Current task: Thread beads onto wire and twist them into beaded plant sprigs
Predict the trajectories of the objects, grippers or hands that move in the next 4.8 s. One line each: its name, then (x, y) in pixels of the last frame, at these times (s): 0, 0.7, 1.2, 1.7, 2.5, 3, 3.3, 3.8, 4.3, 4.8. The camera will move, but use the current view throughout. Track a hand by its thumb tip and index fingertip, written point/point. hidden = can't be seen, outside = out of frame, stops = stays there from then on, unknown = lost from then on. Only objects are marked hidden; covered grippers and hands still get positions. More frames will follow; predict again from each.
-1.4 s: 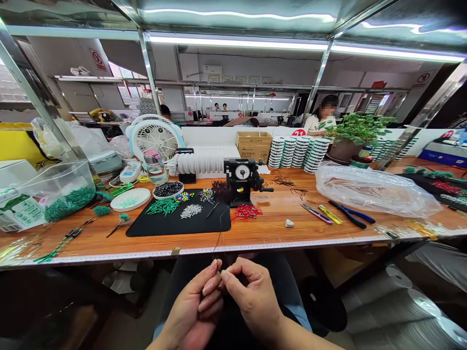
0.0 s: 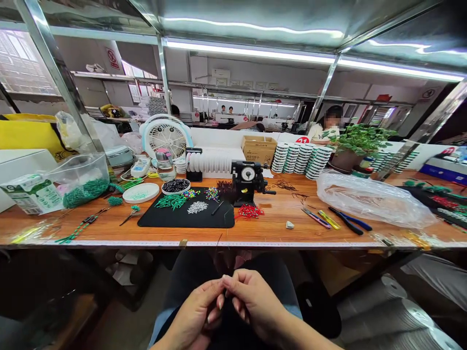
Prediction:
thin dark beading wire: (225, 289) (222, 286) (221, 291) (221, 282) (219, 280) (221, 275) (262, 255) (270, 262) (264, 266) (263, 267)
left hand: (225, 277)/(223, 300) (223, 285)/(216, 309) (222, 283)/(215, 306) (224, 285)/(218, 304) (223, 284)/(217, 301) (230, 284)/(228, 292) (240, 221)/(243, 217) (244, 210)/(240, 211) (244, 210)/(238, 212) (245, 218)/(239, 221)
right hand: (228, 275)/(232, 294) (223, 288)/(228, 301) (223, 298)/(233, 307) (223, 283)/(223, 283) (213, 301)/(230, 304) (222, 277)/(229, 283) (263, 259)/(268, 273) (267, 270)/(272, 282) (261, 276)/(269, 287) (260, 276)/(268, 287)

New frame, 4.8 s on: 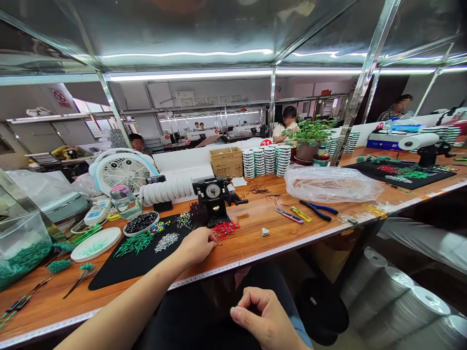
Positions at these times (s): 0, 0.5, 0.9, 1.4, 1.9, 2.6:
thin dark beading wire: (236, 297) (234, 284) (214, 272) (212, 271) (211, 269) (209, 275)
small red bead: (217, 240) (211, 229) (206, 281) (207, 280) (208, 278) hidden
left hand: (219, 241)/(213, 246) (212, 231)/(214, 234) (210, 277)/(204, 282) (204, 285)/(212, 293) (209, 277)/(211, 286) (208, 282)/(216, 287)
right hand: (233, 310)/(244, 321) (232, 293)/(242, 307) (208, 278)/(212, 291) (206, 273)/(211, 287) (211, 267)/(213, 279) (205, 275)/(207, 290)

